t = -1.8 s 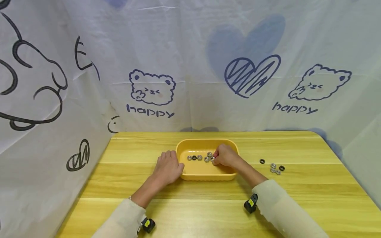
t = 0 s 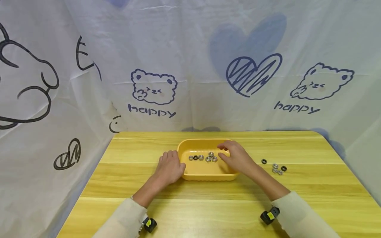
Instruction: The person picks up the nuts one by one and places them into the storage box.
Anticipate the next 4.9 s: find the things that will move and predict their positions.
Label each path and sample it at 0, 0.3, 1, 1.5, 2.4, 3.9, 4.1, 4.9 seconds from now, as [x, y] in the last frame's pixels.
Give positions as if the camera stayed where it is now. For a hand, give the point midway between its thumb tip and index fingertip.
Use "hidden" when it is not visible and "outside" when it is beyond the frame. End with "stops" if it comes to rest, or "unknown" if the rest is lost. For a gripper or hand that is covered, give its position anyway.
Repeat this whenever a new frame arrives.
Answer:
right hand: [215, 150] [221, 149] [233, 150] [241, 149] [250, 151] [256, 155] stops

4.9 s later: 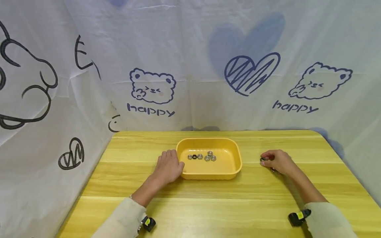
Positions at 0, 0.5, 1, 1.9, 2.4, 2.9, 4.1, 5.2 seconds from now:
black hex nut: [262, 159] [262, 159] [262, 158] [259, 150] [256, 150] [251, 148] [232, 147] [220, 149]
right hand: [255, 157] [255, 157] [256, 157] [254, 149] [251, 149] [245, 147] [228, 146] [217, 149]

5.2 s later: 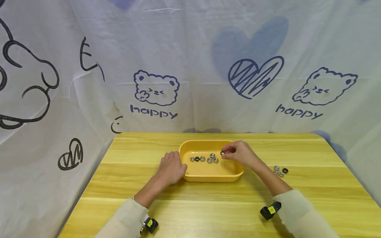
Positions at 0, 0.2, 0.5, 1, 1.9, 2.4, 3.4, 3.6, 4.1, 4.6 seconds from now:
black hex nut: [223, 153] [221, 154] [218, 156] [215, 159] [215, 167] stops
right hand: [219, 152] [218, 153] [216, 155] [212, 158] [212, 166] [212, 167] [212, 166] [212, 167] [212, 166] [210, 161]

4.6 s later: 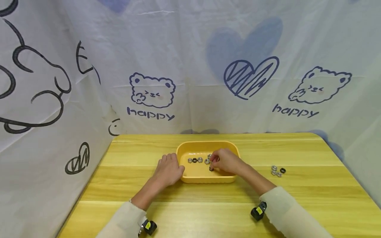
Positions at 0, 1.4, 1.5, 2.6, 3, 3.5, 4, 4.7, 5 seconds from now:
right hand: [208, 162] [235, 151] [238, 151] [256, 151] [265, 153] [272, 156] [276, 161] [279, 167] [276, 168]

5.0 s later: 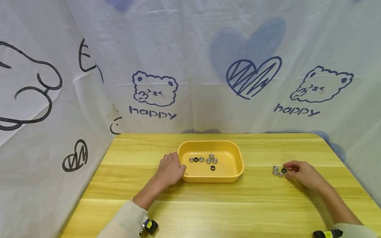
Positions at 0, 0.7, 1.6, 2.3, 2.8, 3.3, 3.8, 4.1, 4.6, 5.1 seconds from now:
black hex nut: [284, 171] [284, 168] [284, 164] [272, 158] [266, 154] [261, 154] [252, 152] [248, 152] [242, 153] [234, 153]
right hand: [277, 167] [277, 166] [277, 163] [265, 157] [260, 153] [255, 152] [248, 151] [244, 151] [238, 152] [231, 152]

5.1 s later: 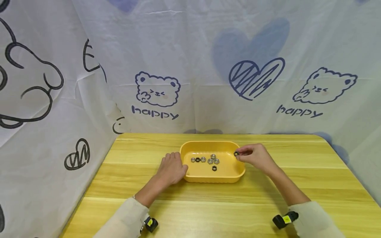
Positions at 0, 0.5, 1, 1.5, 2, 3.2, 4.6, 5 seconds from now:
black hex nut: [236, 154] [229, 155] [224, 156] [219, 160] [218, 163] stops
right hand: [233, 153] [227, 154] [221, 155] [217, 158] [217, 162] [216, 164] [216, 165] [215, 161]

